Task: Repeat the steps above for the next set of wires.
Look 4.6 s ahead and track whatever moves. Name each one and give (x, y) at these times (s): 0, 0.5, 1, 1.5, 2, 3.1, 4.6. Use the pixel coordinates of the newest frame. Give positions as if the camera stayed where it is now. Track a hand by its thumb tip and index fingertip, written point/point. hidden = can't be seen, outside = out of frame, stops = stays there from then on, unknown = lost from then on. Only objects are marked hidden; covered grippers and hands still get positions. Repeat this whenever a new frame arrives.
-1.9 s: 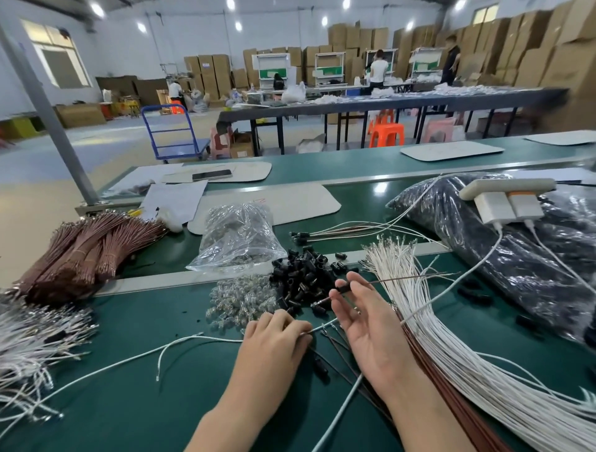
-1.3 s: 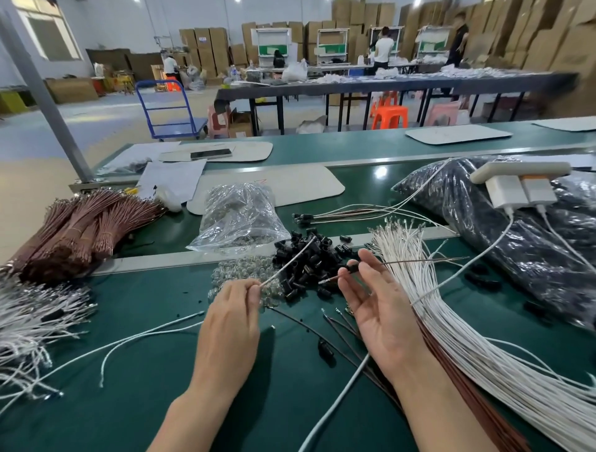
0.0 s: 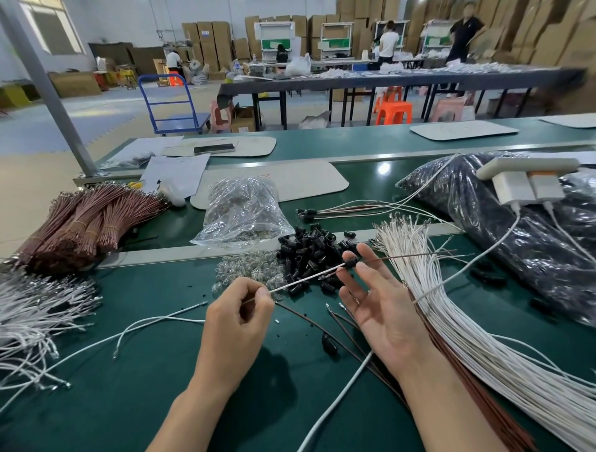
black plastic socket: (351, 264) (319, 278) (326, 276) (319, 282) (313, 287) (327, 280) (316, 282)
brown wire: (396, 256) (377, 265) (369, 263) (363, 261) (359, 263) (369, 259) (362, 266)
white wire: (223, 314) (241, 308) (275, 300) (292, 297) (304, 292) (351, 264) (379, 254)
left hand: (264, 293)/(266, 307) (278, 288)/(282, 295) (288, 300)/(291, 295) (292, 305)/(291, 305) (291, 300)/(292, 303) (275, 297)/(281, 290) (282, 288)/(284, 286)
right hand: (355, 267)/(353, 246) (325, 281)/(317, 266) (332, 280)/(323, 261) (328, 283)/(316, 264) (319, 286)/(311, 269) (332, 279)/(325, 265) (323, 284)/(310, 264)

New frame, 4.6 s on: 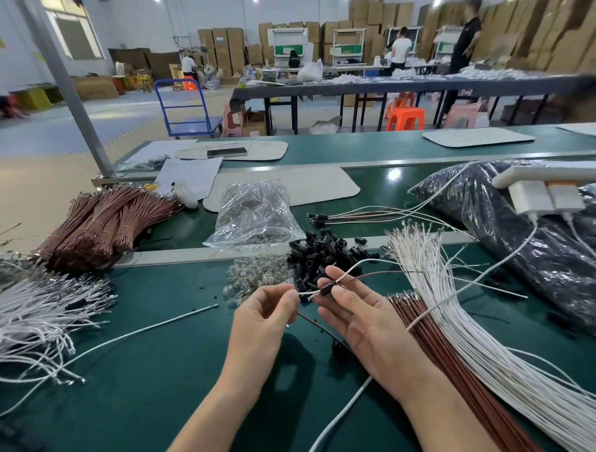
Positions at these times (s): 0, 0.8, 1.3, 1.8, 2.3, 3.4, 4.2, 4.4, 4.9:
black plastic socket: (327, 288) (325, 294) (328, 295) (326, 296) (322, 293) (333, 292) (337, 296) stops
brown wire: (374, 273) (370, 279) (373, 273) (372, 272) (369, 273) (372, 283) stops
white wire: (391, 262) (396, 261) (399, 258) (398, 262) (406, 270) (394, 243) (393, 254) stops
left hand: (293, 293)/(294, 291) (304, 299)/(305, 286) (298, 297)/(309, 313) (301, 300)/(307, 310) (298, 295)/(307, 308) (306, 301)/(313, 306) (302, 302)/(310, 311) (302, 303)/(310, 313) (305, 305)/(310, 316)
right hand: (334, 290)/(322, 270) (329, 291)/(317, 279) (332, 292)/(322, 276) (330, 295)/(319, 278) (328, 296)/(318, 276) (326, 297)/(320, 280) (317, 305)/(316, 285) (317, 305)/(316, 284) (318, 307)/(319, 280)

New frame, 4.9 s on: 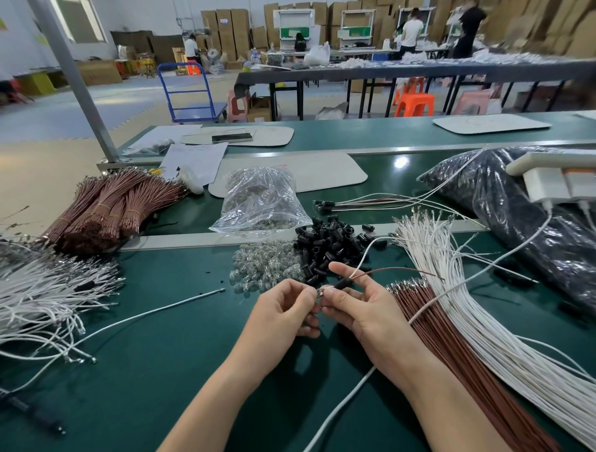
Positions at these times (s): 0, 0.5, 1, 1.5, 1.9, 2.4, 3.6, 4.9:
black plastic socket: (343, 283) (341, 282) (343, 284) (342, 282) (342, 277) (345, 280) (354, 277) (352, 280)
brown wire: (377, 270) (377, 268) (377, 270) (378, 268) (375, 259) (384, 265) (393, 275) (399, 282)
white wire: (400, 240) (400, 239) (401, 241) (401, 241) (399, 241) (402, 238) (418, 242) (419, 242)
left hand: (312, 290)/(318, 301) (311, 290)/(317, 298) (312, 289)/(319, 299) (313, 289)/(320, 298) (311, 288)/(316, 298) (311, 285)/(318, 293) (313, 282)/(313, 267) (312, 282)/(312, 282)
right hand: (326, 292)/(327, 265) (321, 291)/(322, 269) (321, 291)/(322, 267) (321, 290)/(320, 268) (324, 282)/(312, 292) (320, 284)/(313, 290) (331, 277)/(320, 282) (330, 280)/(321, 281)

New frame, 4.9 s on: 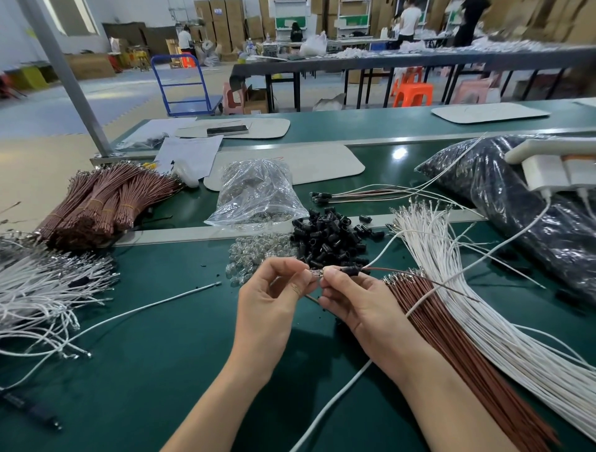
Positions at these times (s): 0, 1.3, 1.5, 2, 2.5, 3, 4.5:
black plastic socket: (349, 270) (349, 273) (341, 265) (331, 267) (324, 272) (321, 276) (294, 283)
brown wire: (396, 271) (392, 267) (374, 247) (377, 259) (376, 256) (378, 254) (374, 272)
white wire: (416, 231) (413, 237) (405, 236) (395, 231) (390, 228) (387, 225) (394, 239)
left hand: (308, 273)/(308, 273) (318, 287)/(315, 279) (313, 284)/(309, 279) (313, 282)/(307, 279) (317, 285)/(315, 280) (316, 289)/(311, 285) (307, 274)/(285, 303)
right hand: (327, 270)/(318, 272) (322, 278)/(314, 284) (324, 266)/(310, 272) (336, 263)/(315, 258) (329, 264)/(305, 260) (324, 269)/(300, 269) (323, 273)/(316, 273)

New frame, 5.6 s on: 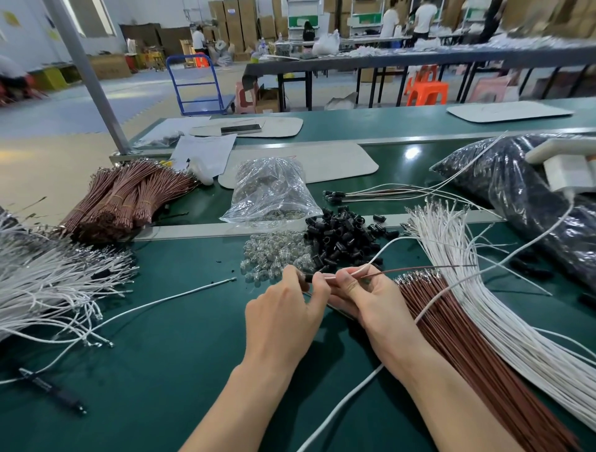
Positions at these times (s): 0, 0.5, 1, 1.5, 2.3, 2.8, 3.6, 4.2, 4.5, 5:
black plastic socket: (308, 279) (305, 281) (305, 276) (302, 263) (277, 258) (325, 172) (349, 201) stops
brown wire: (391, 270) (391, 270) (389, 271) (378, 267) (350, 255) (398, 154) (398, 194) stops
white wire: (412, 238) (409, 240) (409, 237) (411, 283) (399, 251) (415, 148) (431, 189) stops
left hand: (318, 276)/(302, 293) (319, 277)/(302, 303) (319, 273)/(309, 296) (308, 266)/(312, 264) (265, 240)/(286, 276) (319, 174)/(323, 169) (352, 179)/(347, 174) (300, 270)/(310, 262) (296, 267)/(304, 259) (291, 265)/(303, 256)
right hand: (340, 270)/(333, 272) (340, 271)/(336, 274) (341, 267)/(334, 269) (353, 261)/(352, 255) (374, 247)/(377, 243) (424, 145)/(425, 132) (436, 153)/(437, 156) (466, 230)/(473, 201) (438, 232)/(447, 219) (432, 239)/(437, 229)

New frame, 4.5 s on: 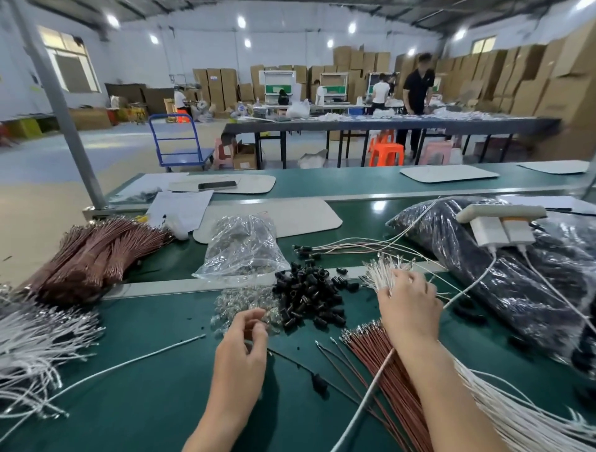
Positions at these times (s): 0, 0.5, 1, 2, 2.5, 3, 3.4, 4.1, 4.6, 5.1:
white wire: hidden hidden (435, 352) (351, 349) (335, 342) (175, 334) (183, 326) (210, 313) stops
black plastic socket: hidden hidden hidden hidden hidden hidden (321, 325) (346, 290) (342, 290) (340, 291)
left hand: (261, 323)/(268, 315) (258, 321)/(268, 312) (257, 319)/(267, 314) (274, 323)/(291, 326) (312, 371)/(320, 370) (300, 307)/(313, 307) (198, 311)/(210, 310) (216, 306)/(228, 306) (222, 307)/(234, 306) (224, 305)/(236, 305)
right hand: (388, 285)/(395, 273) (384, 291)/(388, 282) (393, 289)/(399, 272) (346, 324)/(338, 316) (232, 295)/(217, 279) (290, 292)/(279, 273) (313, 324)/(321, 313) (351, 294)/(346, 285) (345, 294)/(343, 288) (344, 294)/(344, 291)

